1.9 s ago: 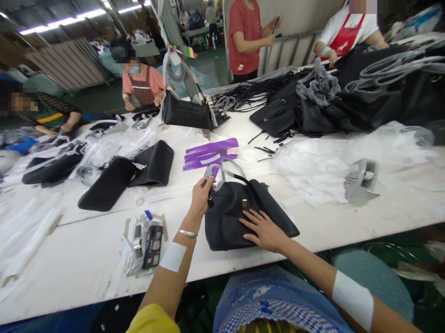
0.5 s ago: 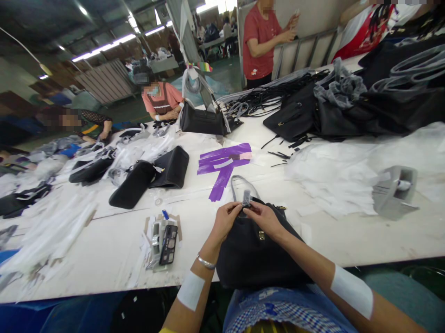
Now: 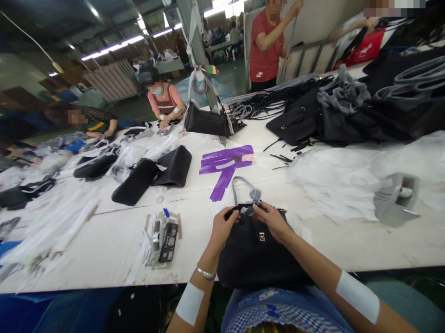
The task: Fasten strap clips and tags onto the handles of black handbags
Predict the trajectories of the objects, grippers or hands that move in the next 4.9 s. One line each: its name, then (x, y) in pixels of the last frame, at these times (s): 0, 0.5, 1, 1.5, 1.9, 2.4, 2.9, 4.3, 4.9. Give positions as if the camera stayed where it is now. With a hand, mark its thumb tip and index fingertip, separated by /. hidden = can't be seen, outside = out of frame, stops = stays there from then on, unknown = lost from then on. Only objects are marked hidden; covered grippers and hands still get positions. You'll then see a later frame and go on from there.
black handbag with plastic-wrapped handles: (259, 248) (260, 248) (258, 247) (254, 240) (253, 240) (254, 242) (256, 240) (265, 246) (266, 244)
left hand: (239, 211)/(239, 208) (240, 209)/(241, 204) (246, 206)/(241, 202) (240, 209)/(243, 204) (245, 212)/(250, 207) (242, 208)/(244, 207) (248, 216)/(246, 212) (267, 197)/(267, 204) (261, 191)/(262, 188)
right hand: (254, 205)/(249, 205) (251, 208)/(244, 205) (249, 203)/(246, 206) (248, 211)/(245, 211) (251, 212)/(250, 214) (254, 214)/(251, 216) (252, 216)/(249, 218) (290, 205)/(288, 204) (285, 190)/(282, 191)

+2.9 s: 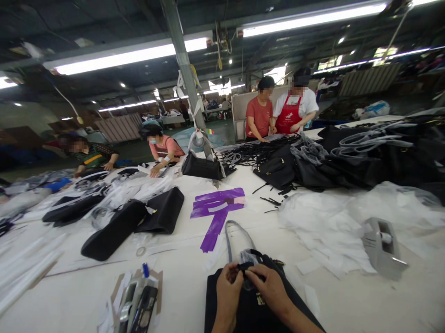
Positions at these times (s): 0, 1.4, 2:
black handbag with plastic-wrapped handles: (254, 305) (266, 317) (266, 312)
left hand: (243, 271)/(241, 265) (262, 245)/(263, 254) (254, 238)/(255, 235)
right hand: (247, 270)/(245, 274) (284, 255)/(283, 254) (278, 237)/(275, 237)

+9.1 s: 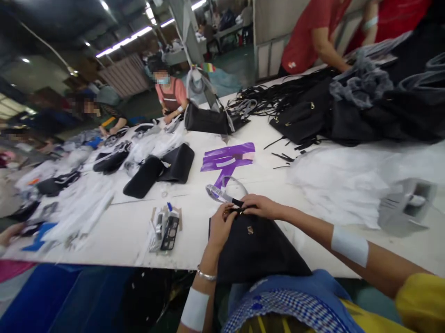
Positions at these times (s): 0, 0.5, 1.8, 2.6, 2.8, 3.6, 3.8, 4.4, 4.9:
black handbag with plastic-wrapped handles: (254, 246) (265, 250) (278, 254) (274, 249) (273, 247) (268, 249) (270, 249) (264, 244) (264, 244)
left hand: (234, 212)/(233, 205) (249, 220)/(249, 215) (260, 225)/(254, 220) (263, 225)/(255, 225) (266, 230)/(258, 229) (251, 210)/(252, 222) (247, 205)/(247, 209) (263, 227)/(262, 226) (268, 230)/(267, 228)
right hand: (246, 212)/(242, 212) (257, 217)/(253, 218) (269, 223)/(264, 222) (266, 223)/(265, 230) (265, 207)/(265, 213) (265, 235)/(265, 244) (268, 231)/(263, 239) (281, 207)/(281, 208) (286, 214)/(288, 215)

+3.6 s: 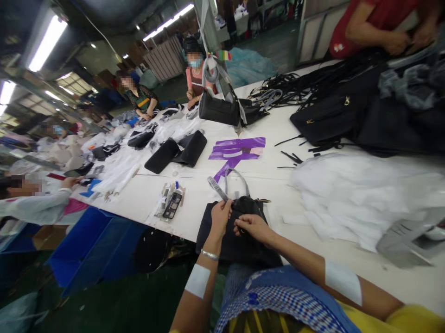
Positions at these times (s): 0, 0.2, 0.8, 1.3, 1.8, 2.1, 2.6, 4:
black handbag with plastic-wrapped handles: (236, 234) (238, 234) (237, 230) (236, 230) (227, 233) (224, 233) (220, 232) (223, 235)
small white paper strip: hidden hidden hidden hidden (249, 219) (236, 239) (224, 245) (226, 245)
left hand: (232, 198)/(231, 209) (229, 193)/(230, 198) (239, 216)/(242, 215) (243, 219)/(245, 218) (240, 222)/(245, 222) (230, 226)/(237, 226) (227, 236)/(228, 226) (228, 238)/(231, 238)
right hand: (235, 221)/(236, 229) (239, 219)/(236, 225) (269, 204)/(270, 205) (276, 212)/(278, 214) (246, 225)/(251, 226) (237, 217)/(239, 218) (227, 213)/(228, 215) (234, 218)/(236, 214)

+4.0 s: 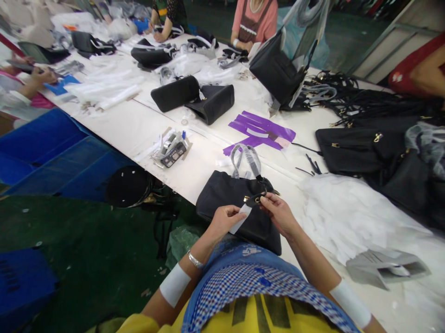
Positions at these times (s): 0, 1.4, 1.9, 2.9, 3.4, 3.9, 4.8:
left hand: (248, 215)/(246, 215) (253, 214)/(254, 214) (248, 211)/(248, 207) (250, 212)/(250, 205) (252, 213)/(251, 205) (249, 210)/(250, 206) (252, 202)/(252, 205)
right hand: (262, 199)/(261, 195) (255, 205)/(258, 209) (256, 203)/(256, 202) (257, 203)/(258, 202) (256, 206)/(257, 206) (253, 206)/(256, 209) (257, 191)/(252, 196)

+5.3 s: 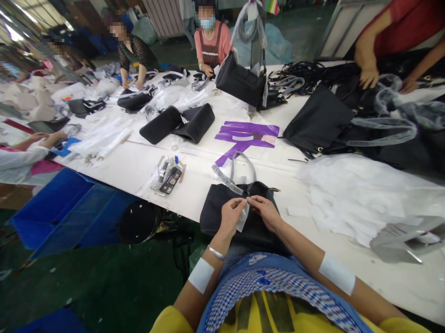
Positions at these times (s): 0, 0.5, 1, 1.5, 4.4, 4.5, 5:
piece of clear tape: hidden hidden hidden hidden (335, 235) (305, 215) hidden
left hand: (247, 200)/(246, 200) (241, 194)/(243, 195) (242, 204)/(242, 204) (236, 206)/(237, 206) (241, 212)/(239, 212) stops
right hand: (249, 198)/(247, 202) (248, 202)/(246, 202) (244, 200)/(242, 203) (239, 202)/(240, 208) (339, 224)/(337, 227) (317, 217)/(313, 218) (237, 208)/(243, 218)

